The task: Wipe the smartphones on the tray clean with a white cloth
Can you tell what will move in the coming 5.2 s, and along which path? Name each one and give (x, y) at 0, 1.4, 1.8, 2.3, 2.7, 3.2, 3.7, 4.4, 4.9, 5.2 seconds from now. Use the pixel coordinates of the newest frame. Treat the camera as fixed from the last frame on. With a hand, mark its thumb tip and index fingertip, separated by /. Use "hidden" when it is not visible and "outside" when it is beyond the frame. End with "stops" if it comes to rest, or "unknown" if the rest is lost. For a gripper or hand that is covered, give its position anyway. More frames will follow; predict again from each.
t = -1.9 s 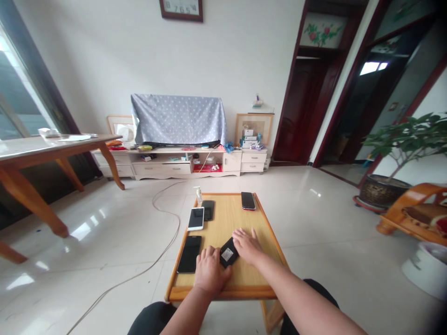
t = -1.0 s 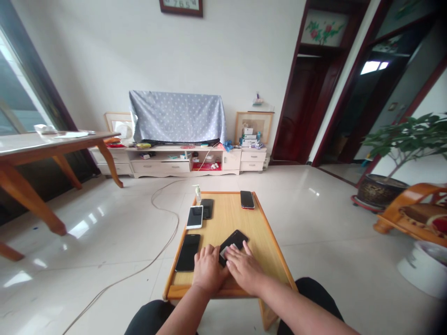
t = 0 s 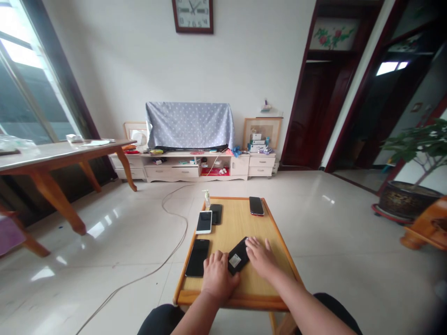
black smartphone with white sticker: (239, 255) (245, 255) (245, 255) (242, 253) (246, 251) (244, 255) (245, 255) (252, 254) (252, 251) (254, 244)
white cloth: (248, 242) (252, 261) (245, 258) (243, 249) (235, 252) (245, 250) (254, 254) (264, 248) (265, 241) (265, 235)
left hand: (237, 275)/(231, 258) (239, 274)/(234, 256) (239, 273)/(233, 256) (235, 272)/(228, 249) (235, 270)/(226, 246) (237, 272)/(231, 253) (239, 274)/(235, 257) (247, 275)/(241, 259) (244, 264)/(243, 259) (246, 255)/(244, 251)
right hand: (248, 251)/(244, 243) (258, 255)/(252, 251) (248, 268)/(245, 256) (244, 260)/(238, 250) (239, 257)/(231, 250) (246, 262)/(240, 251) (255, 263)/(249, 253) (268, 253)/(261, 251) (269, 239)/(264, 238) (266, 230)/(263, 231)

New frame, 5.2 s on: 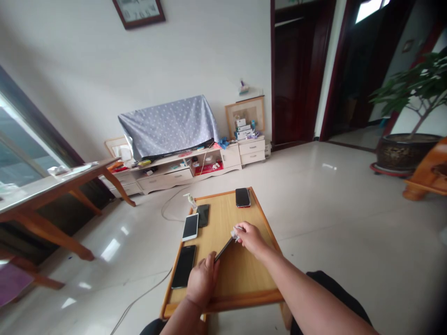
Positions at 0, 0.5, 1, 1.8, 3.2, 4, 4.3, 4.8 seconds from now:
black smartphone with white sticker: (226, 247) (230, 236) (234, 236) (238, 203) hidden (241, 196) stops
white cloth: (237, 234) (223, 242) (234, 230) (264, 208) (260, 205) (249, 214) (245, 220) (239, 226)
left hand: (216, 261)/(217, 256) (219, 254)/(221, 252) (228, 247)/(228, 245) (238, 205)/(238, 208) unknown
right hand: (236, 229)/(235, 230) (226, 239)/(223, 242) (237, 230)/(235, 228) (268, 203)/(264, 207) (265, 200)/(262, 204) (252, 209)/(250, 214) (247, 214)/(247, 218) (240, 220)/(240, 223)

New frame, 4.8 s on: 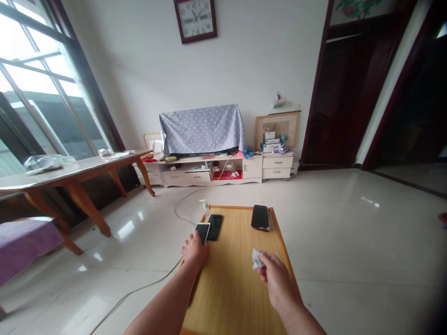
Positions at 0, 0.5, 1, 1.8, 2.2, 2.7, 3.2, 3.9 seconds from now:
white smartphone: (200, 234) (211, 245) (226, 280) (223, 290) (222, 292) (220, 292) (218, 296) (222, 296)
white cloth: (257, 260) (253, 263) (240, 286) (233, 294) (210, 309) (218, 286) stops
left hand: (205, 244)/(199, 234) (213, 256)/(205, 239) (217, 307)/(216, 276) (208, 334)/(201, 291) (202, 334)/(197, 293) outside/(193, 290) (197, 332)/(190, 287) outside/(192, 286)
right hand: (261, 253)/(258, 256) (256, 257)/(255, 259) (242, 276)/(241, 279) (238, 299)/(235, 293) (209, 332)/(209, 307) (212, 311)/(214, 293) (207, 301)/(208, 286) (218, 296)/(219, 279)

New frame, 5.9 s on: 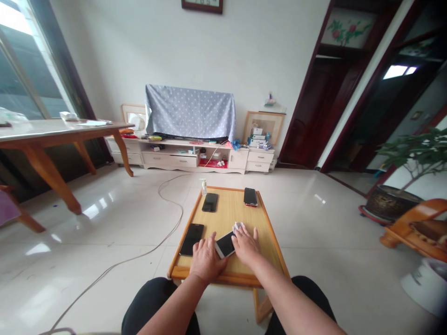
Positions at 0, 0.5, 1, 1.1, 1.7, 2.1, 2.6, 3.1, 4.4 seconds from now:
white cloth: (237, 227) (239, 235) (242, 239) (237, 243) (238, 236) (241, 223) (244, 233) (243, 233) (233, 225)
left hand: (224, 257)/(215, 233) (224, 257)/(217, 235) (226, 259)/(223, 246) (227, 257)/(224, 246) (223, 250)/(224, 247) (218, 243)/(220, 240) (232, 245)/(223, 238) (234, 254)/(224, 245) (223, 253)/(218, 232)
right hand: (233, 237)/(233, 230) (233, 246)/(230, 240) (243, 252)/(240, 242) (239, 260)/(233, 248) (246, 243)/(237, 240) (248, 230)/(241, 226) (249, 239)/(243, 237) (247, 242)/(240, 238) (231, 234)/(229, 226)

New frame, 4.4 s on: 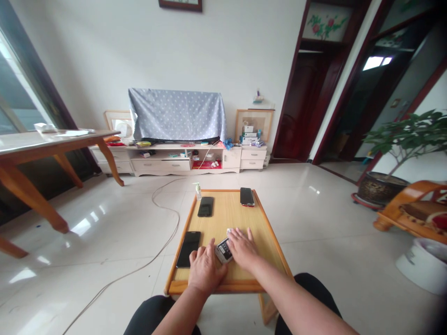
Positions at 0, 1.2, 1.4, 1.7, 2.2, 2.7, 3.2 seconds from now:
white cloth: (230, 232) (232, 260) (242, 238) (221, 247) (240, 244) (241, 246) hidden
left hand: (222, 264)/(215, 241) (224, 266)/(216, 246) (222, 269)/(216, 247) (220, 266)/(215, 244) (223, 268)/(218, 249) (223, 270)/(220, 252) (220, 273)/(213, 252)
right hand: (229, 241)/(226, 233) (231, 271)/(225, 259) (243, 246)/(240, 239) (221, 254)/(217, 244) (242, 257)/(236, 245) (244, 256)/(235, 253) (244, 259)/(237, 242)

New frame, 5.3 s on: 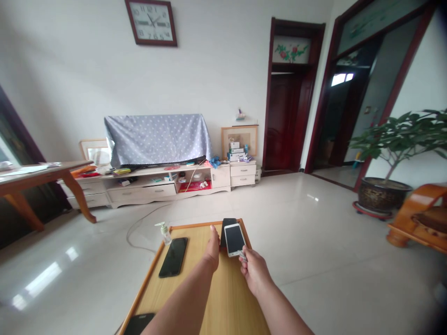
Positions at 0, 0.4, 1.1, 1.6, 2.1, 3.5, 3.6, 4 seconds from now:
black smartphone: (174, 257) (174, 257) (174, 257) (174, 257) (182, 267) outside outside outside
white cloth: (243, 256) (238, 252) (238, 256) (238, 259) (207, 304) outside outside outside
left hand: (213, 230)/(221, 232) (218, 226)/(228, 229) (223, 226)/(235, 229) (217, 239)/(210, 234) (186, 289)/(182, 276) outside outside outside

